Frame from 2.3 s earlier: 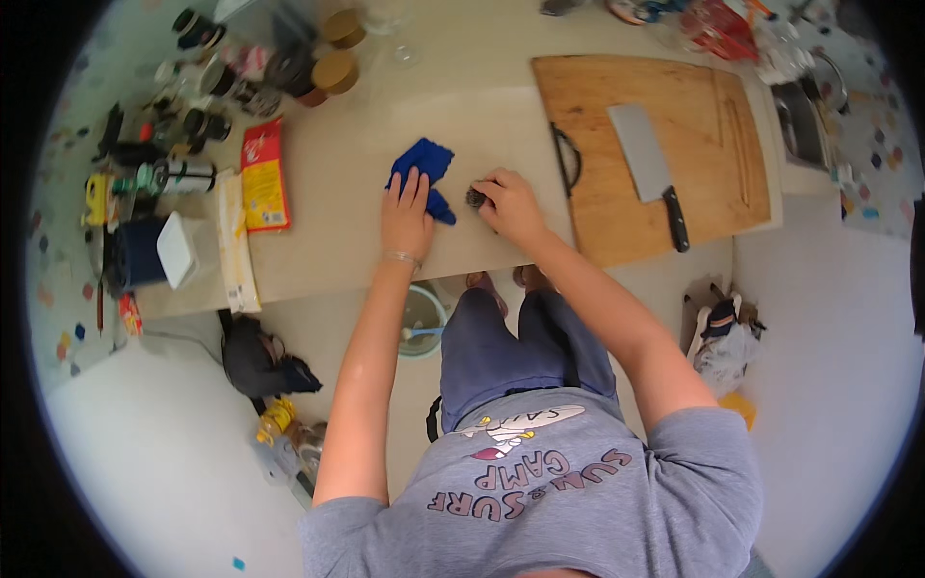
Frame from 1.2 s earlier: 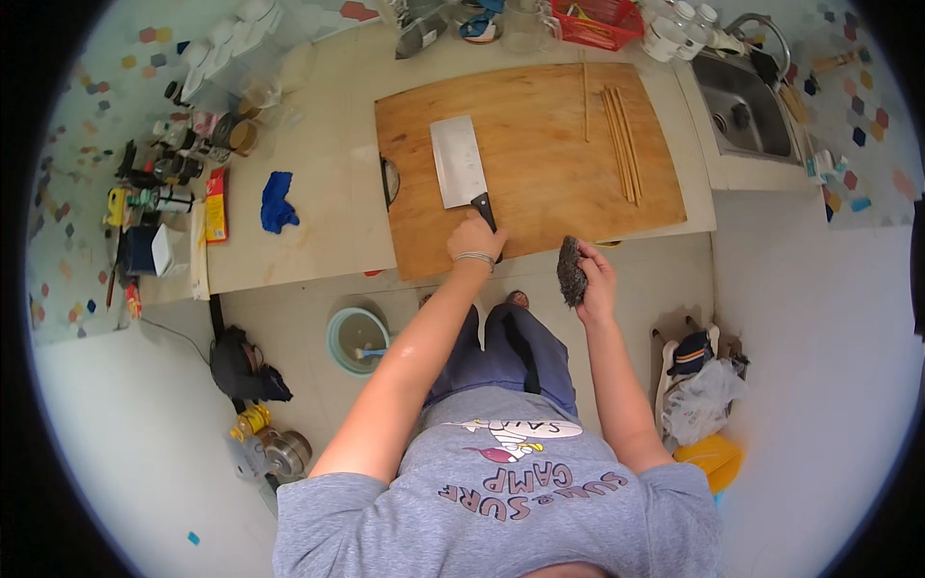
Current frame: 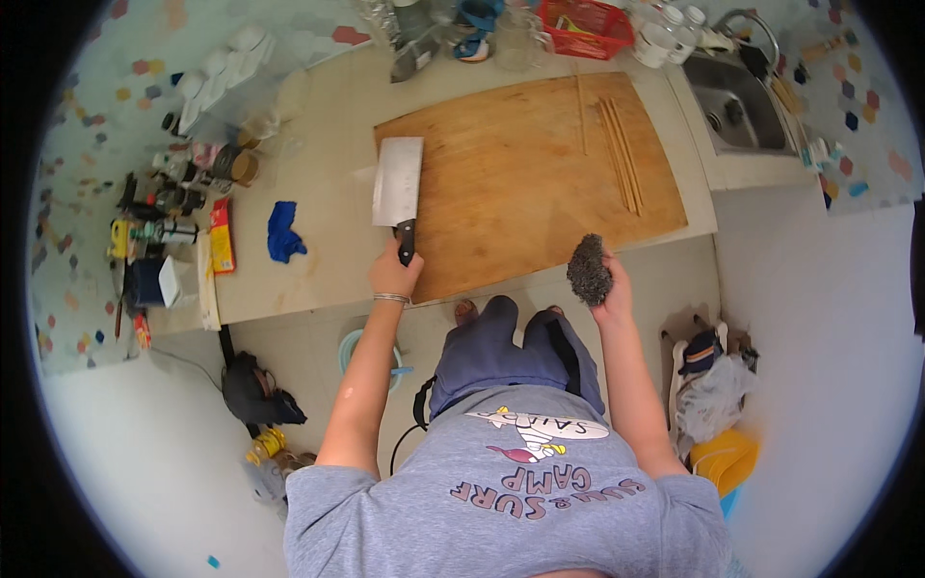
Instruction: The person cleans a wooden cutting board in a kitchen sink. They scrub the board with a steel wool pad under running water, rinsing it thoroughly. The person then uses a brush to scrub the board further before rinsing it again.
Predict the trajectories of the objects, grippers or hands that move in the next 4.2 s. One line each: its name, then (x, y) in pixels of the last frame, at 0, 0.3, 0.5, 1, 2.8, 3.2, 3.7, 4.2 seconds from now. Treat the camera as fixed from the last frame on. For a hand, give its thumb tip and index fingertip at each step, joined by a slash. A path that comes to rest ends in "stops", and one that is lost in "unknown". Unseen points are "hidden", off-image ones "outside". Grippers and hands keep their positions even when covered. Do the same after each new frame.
steel wool pad: (588, 270) (474, 247) (409, 252) (507, 238) (678, 242) (688, 314) (652, 314) (625, 263)
cleaver with black handle: (399, 191) (337, 224) (328, 224) (308, 212) stops
bunch of wooden chopsticks: (622, 156) (622, 156) (622, 156) (622, 156) (608, 171) (652, 273) hidden hidden
left hand: (417, 255)/(399, 252) (369, 274)/(353, 274) (357, 272)/(343, 270) (359, 234)/(338, 229) (597, 206)/(590, 210) (627, 311)/(615, 304) (599, 258)/(587, 249) (588, 234)/(579, 218)
right hand: (601, 259)/(591, 241) (478, 229)/(465, 219) (411, 235)/(399, 228) (518, 220)/(502, 211) (680, 221)/(656, 215) (697, 297)/(675, 286) (655, 298)/(653, 303) (633, 242)/(625, 240)

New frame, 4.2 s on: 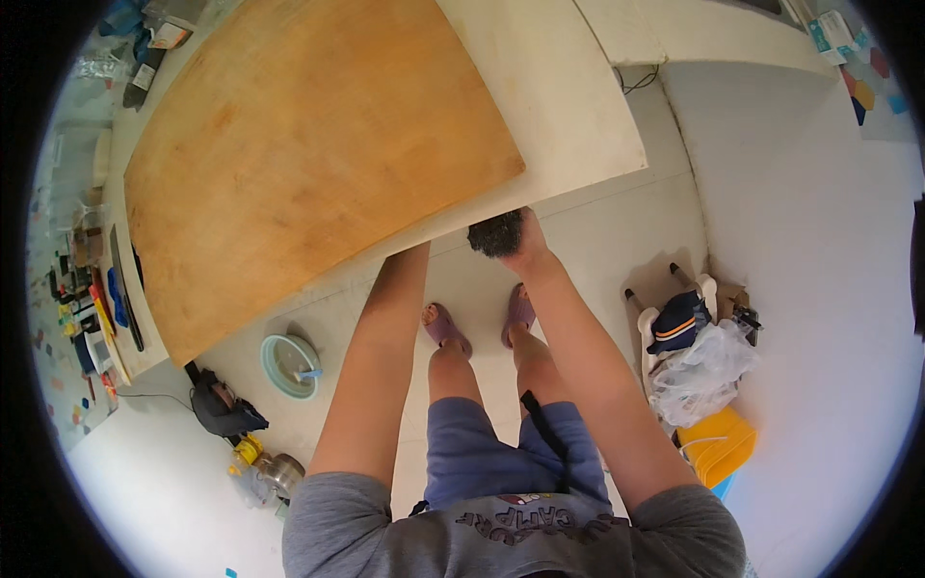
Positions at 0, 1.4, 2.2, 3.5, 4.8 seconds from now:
wooden cutting board: (306, 152) (278, 144) (299, 190) (623, 40) (634, 40)
steel wool pad: (496, 234) (456, 88) (492, 130) (766, 40) hidden
left hand: (447, 188)/(429, 167) (172, 273)/(167, 282) (165, 298)/(188, 293) (390, 93)/(408, 131) (521, 128)/(534, 169)
right hand: (509, 195)/(490, 194) (486, 36)/(509, 43) (526, 49)/(560, 96) (779, 9)/(781, 36) outside

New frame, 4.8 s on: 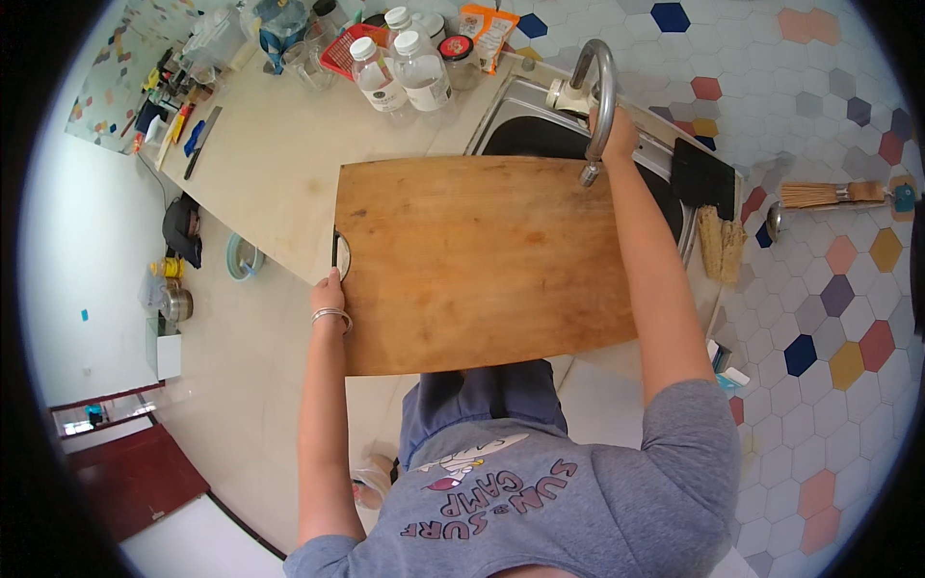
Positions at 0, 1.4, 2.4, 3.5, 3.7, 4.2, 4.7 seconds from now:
wooden cutting board: (488, 263) (473, 272) (484, 270) (507, 258) (507, 258) (501, 260) (487, 273)
steel wool pad: hidden hidden (563, 194) (598, 206) (597, 206) (561, 199) (516, 193)
faucet handle: (600, 95) (620, 104) stops
left hand: (334, 266)/(342, 282) (309, 272)/(314, 293) (330, 273)/(331, 293) (586, 189)/(575, 198) (569, 205)/(557, 202) (390, 244)/(381, 221) (336, 251)/(334, 264)
right hand: (605, 115)/(603, 112) (653, 235)/(658, 239) (549, 210)/(556, 201) (592, 216)/(600, 201) (592, 212)/(601, 200) (548, 209)/(557, 196) (508, 207)/(513, 193)

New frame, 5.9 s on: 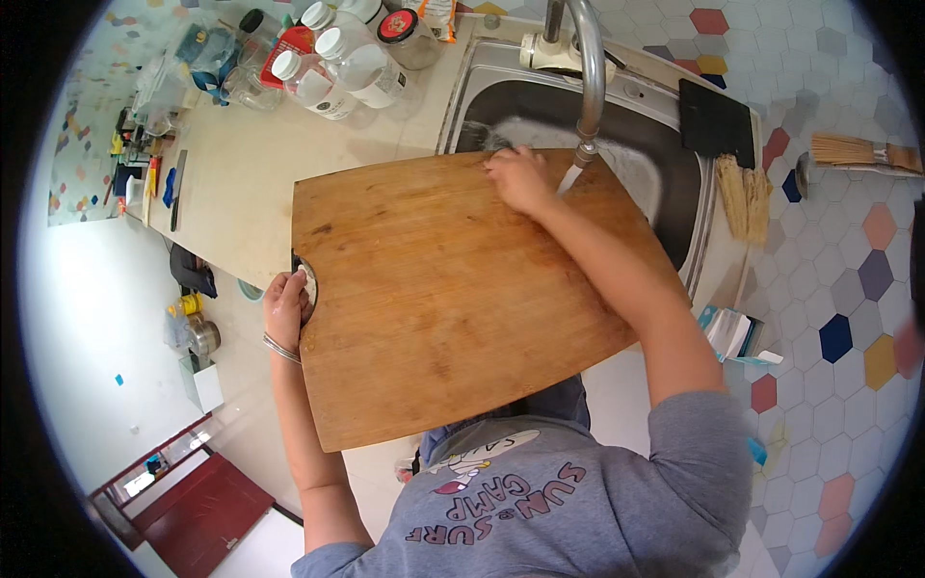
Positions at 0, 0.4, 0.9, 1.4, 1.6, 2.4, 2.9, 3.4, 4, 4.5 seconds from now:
steel wool pad: (500, 155) (509, 162) (563, 155) (606, 151) (531, 188) (567, 238) (476, 206) (581, 201) (505, 206) (613, 263)
left hand: (300, 268)/(300, 284) (299, 275)/(299, 290) (302, 285)/(304, 298) (299, 277)/(301, 292) (297, 277)/(298, 293) (281, 257)/(277, 282) (296, 255)/(293, 282) (300, 256)/(298, 280) (296, 264)/(295, 288) (298, 263)/(297, 283)
right hand: (494, 177)/(497, 170) (507, 160)/(512, 150) (544, 157)/(543, 152) (590, 155)/(593, 149) (531, 204)/(529, 189) (570, 245)/(571, 233) (471, 226)/(472, 213) (578, 208)/(574, 204) (499, 224)/(505, 215) (610, 265)/(612, 258)

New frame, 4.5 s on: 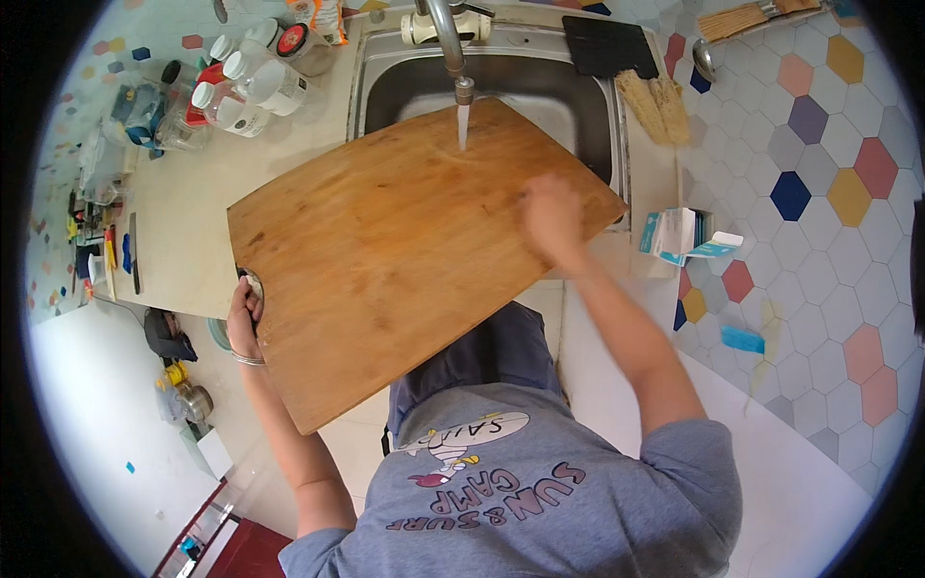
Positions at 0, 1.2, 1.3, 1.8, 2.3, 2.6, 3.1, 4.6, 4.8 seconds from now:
steel wool pad: (535, 198) (492, 208) (431, 227) (412, 172) (379, 150) (354, 160) (412, 116) (472, 150) (453, 155)
left hand: (242, 276)/(245, 294) (245, 270)/(246, 287) (247, 271)/(250, 290) (247, 271)/(255, 287) (256, 273)/(266, 290) (263, 281)/(273, 295) (263, 274)/(272, 288) (261, 276)/(271, 289) (263, 282)/(274, 294)
right hand: (531, 201)/(533, 194) (481, 219)/(483, 215) (437, 248)/(438, 245) (419, 179)/(412, 174) (373, 166)/(372, 158) (354, 163)/(349, 162) (401, 116)/(404, 114) (473, 156)/(471, 153) (456, 168)/(452, 163)

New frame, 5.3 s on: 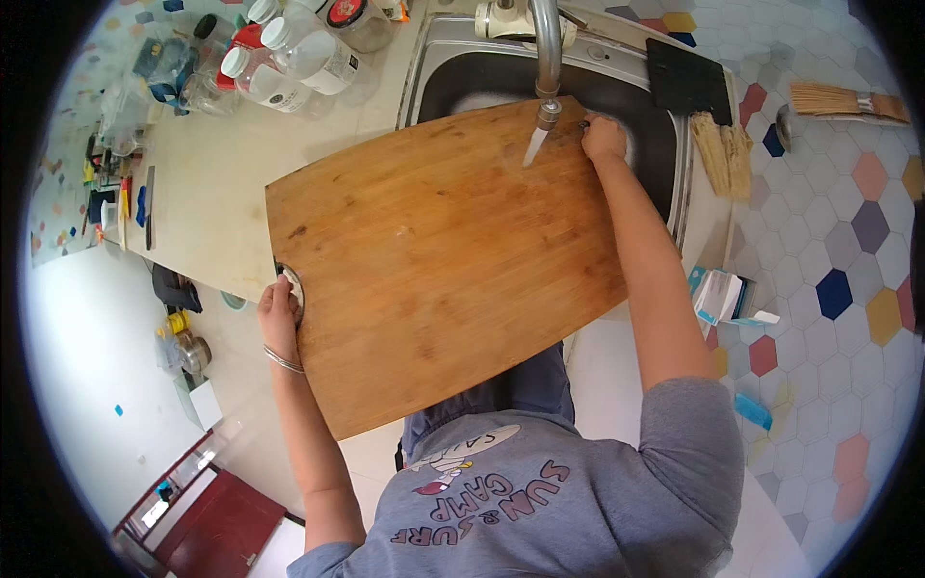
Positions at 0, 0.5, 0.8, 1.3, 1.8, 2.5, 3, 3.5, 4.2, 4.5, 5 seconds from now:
wooden cutting board: (451, 260) (457, 263) (461, 258) (458, 259) (456, 261) (459, 257) (433, 267) (425, 272) (435, 270) (441, 270) (444, 268)
steel wool pad: (588, 129) (555, 146) (590, 134) (536, 161) (477, 178) (371, 215) (335, 172) (296, 219) (328, 178) (283, 208) (332, 163)
left hand: (279, 274)/(288, 289) (278, 281)/(290, 296) (280, 276)/(291, 291) (282, 283)/(293, 297) (284, 288)/(295, 301) (297, 279)/(311, 291) (305, 277)/(321, 289) stops
right hand: (580, 131)/(579, 125) (547, 163)/(547, 155) (574, 147)/(572, 143) (543, 173)/(538, 168) (540, 115)/(536, 110) (400, 228)/(385, 224) (340, 189)/(329, 179) (302, 242)/(291, 235) (338, 185)/(331, 179) (292, 226)/(288, 225) (325, 184)/(321, 182)

